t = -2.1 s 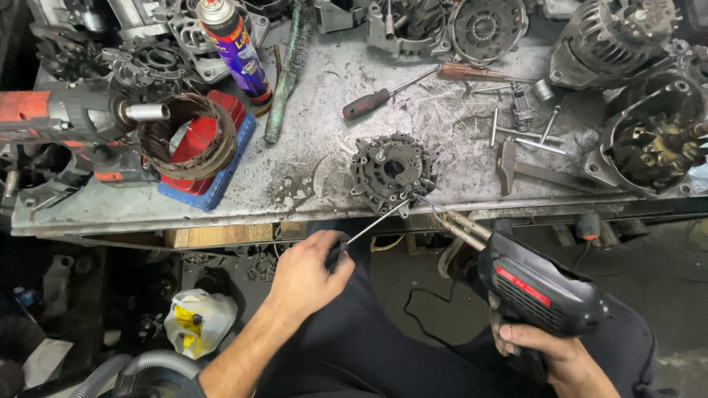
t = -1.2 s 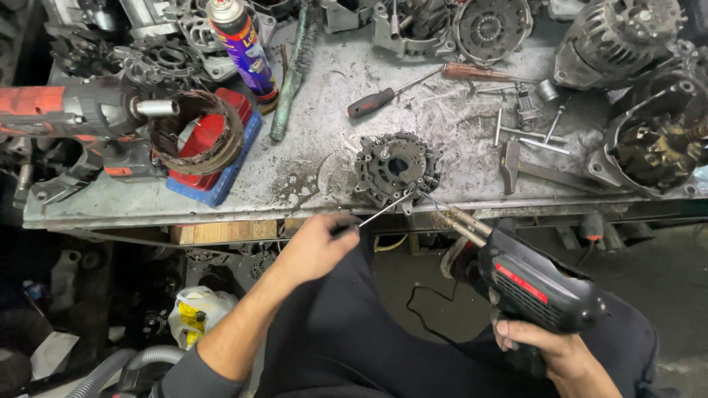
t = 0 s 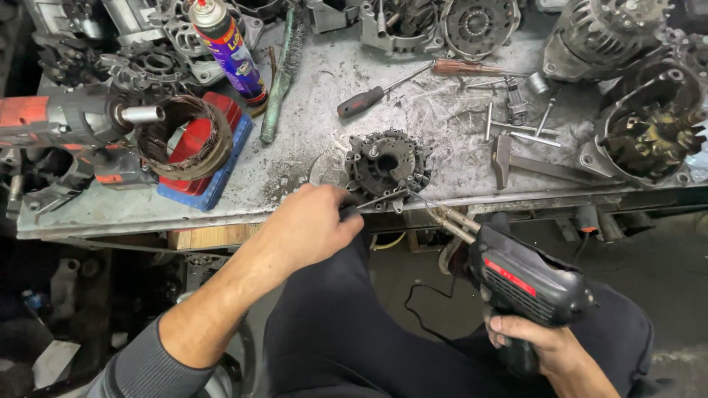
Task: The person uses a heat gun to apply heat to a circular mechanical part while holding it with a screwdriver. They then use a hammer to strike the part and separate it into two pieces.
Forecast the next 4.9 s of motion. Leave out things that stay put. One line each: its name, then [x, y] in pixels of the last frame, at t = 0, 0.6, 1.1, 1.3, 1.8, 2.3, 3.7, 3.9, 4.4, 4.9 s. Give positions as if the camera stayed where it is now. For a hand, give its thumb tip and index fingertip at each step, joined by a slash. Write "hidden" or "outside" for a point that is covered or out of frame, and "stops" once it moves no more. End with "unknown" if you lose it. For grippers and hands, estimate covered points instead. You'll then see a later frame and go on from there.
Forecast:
black soldering gun with red label: [521, 276] [526, 276] [542, 274] [547, 275] [554, 276] [554, 278] [543, 273] [543, 270] [524, 271] [526, 270]
black-handled screwdriver: [366, 205] [377, 194] hidden hidden hidden hidden hidden hidden hidden hidden
left hand: [349, 223]/[345, 218] [357, 203]/[338, 216] [371, 169]/[366, 178] [371, 168]/[361, 179] [372, 170]/[357, 180] [385, 174]/[363, 181] [414, 186]/[406, 182] [402, 189]/[400, 181] [372, 159]/[361, 167] [381, 164]/[371, 173]
right hand: [495, 324]/[484, 294] [498, 322]/[485, 291] [511, 323]/[494, 289] [514, 325]/[495, 286] [516, 325]/[498, 286] [518, 327]/[500, 287] [512, 323]/[494, 288] [515, 322]/[498, 287] [498, 317]/[485, 289] [497, 320]/[485, 288]

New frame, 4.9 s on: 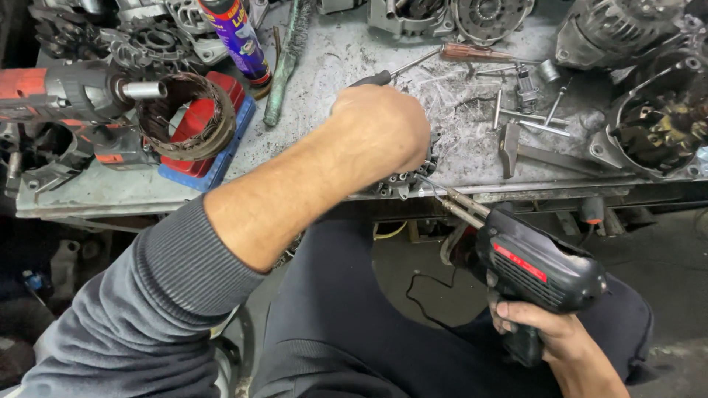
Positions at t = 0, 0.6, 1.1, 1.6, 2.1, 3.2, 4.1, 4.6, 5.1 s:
left hand: [387, 149]/[377, 159] [441, 149]/[430, 147] [442, 156]/[440, 146] [449, 157]/[449, 146] [436, 131]/[431, 138] [403, 120]/[391, 129] [359, 172]/[335, 183] [352, 188]/[331, 196] [361, 189]/[360, 192]

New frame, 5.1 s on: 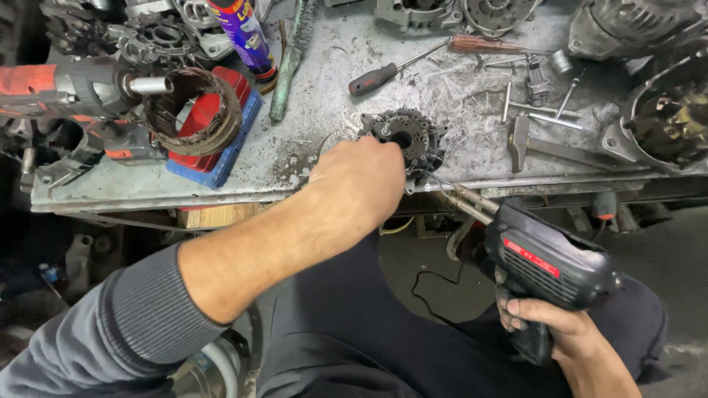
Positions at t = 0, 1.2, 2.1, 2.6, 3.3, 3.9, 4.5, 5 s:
left hand: [375, 185]/[374, 188] [433, 151]/[425, 148] [460, 176]/[458, 177] [447, 166]/[451, 145] [428, 99]/[438, 107] [462, 151]/[457, 153] [489, 177]/[481, 172] [474, 131]/[467, 144]

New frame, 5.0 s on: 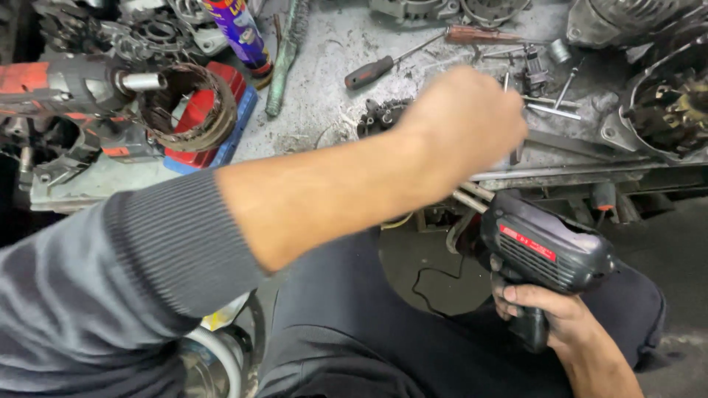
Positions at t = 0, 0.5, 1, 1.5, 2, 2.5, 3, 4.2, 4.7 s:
black soldering gun with red label: [540, 243] [539, 246] [559, 258] [571, 257] [575, 252] [573, 259] [313, 160] [307, 144] [307, 144]
black-handled screwdriver: hidden [360, 206] [373, 202] [375, 197] [385, 202] [349, 214] [254, 238] [448, 180] [514, 67]
round alternator housing with stator: [384, 121] [384, 121] [384, 121] [384, 121] [384, 121] [384, 121] [384, 121] [419, 140] [428, 136]
left hand: [465, 123]/[459, 137] [343, 225]/[337, 212] [355, 221]/[348, 217] [349, 222]/[347, 211] [374, 227]/[370, 224] [337, 224]/[335, 226] [243, 269]/[247, 257] [407, 199]/[383, 149] [425, 191]/[360, 143]
right hand: [510, 297]/[494, 266] [510, 301]/[496, 269] [528, 313]/[510, 277] [535, 311]/[513, 273] [539, 307]/[517, 270] [492, 299]/[482, 268] [338, 202]/[347, 159] [443, 194]/[452, 169] [518, 100]/[584, 57]

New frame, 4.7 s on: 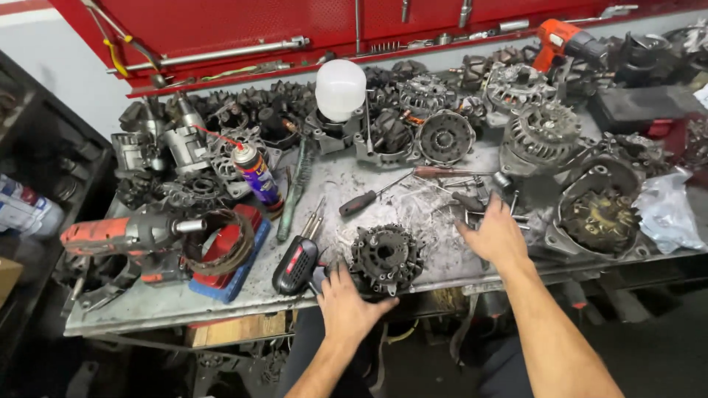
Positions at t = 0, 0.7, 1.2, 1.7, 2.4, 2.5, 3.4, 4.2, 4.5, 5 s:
metal hammer: [486, 251] [494, 249] [493, 248] [491, 247] [489, 233] [501, 246] [462, 279] [452, 283] [459, 278] [465, 309]
left hand: [395, 302]/[340, 263] [406, 292]/[366, 237] [404, 281]/[348, 231] [412, 281]/[334, 216] [406, 276]/[387, 265] [393, 249]/[382, 252] [394, 245]/[392, 233] [381, 245]/[391, 238] [389, 242]/[393, 237] [389, 249]/[395, 244]
right hand: [459, 224]/[500, 192] [507, 256]/[507, 249] [511, 250]/[509, 246] [508, 260]/[515, 251] [478, 242]/[500, 258] [486, 257]/[499, 262] [467, 294]/[480, 310] [461, 304]/[471, 307] [470, 298]/[474, 309] [465, 321]/[478, 327]

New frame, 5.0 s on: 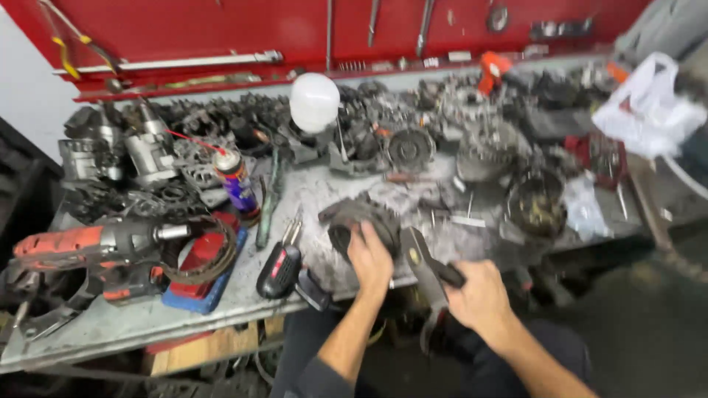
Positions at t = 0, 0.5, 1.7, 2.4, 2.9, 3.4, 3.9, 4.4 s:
round alternator housing with stator: [363, 229] [365, 228] [368, 231] [366, 237] [363, 233] [358, 250] [360, 253] [351, 253]
metal hammer: [439, 270] [441, 244] [428, 310] [430, 291] [428, 276] [448, 246] [435, 306] [427, 266]
left hand: [368, 227]/[371, 225] [373, 225]/[375, 223] [326, 222]/[339, 225] [324, 234]/[339, 233] [325, 239]/[340, 235] [314, 261]/[330, 248] stops
right hand: [440, 281]/[451, 285] [443, 255]/[452, 261] [455, 314]/[460, 290] [456, 302]/[471, 294] [456, 288]/[465, 281] [466, 267]/[481, 267] [461, 295]/[461, 277] [454, 280]/[466, 268]

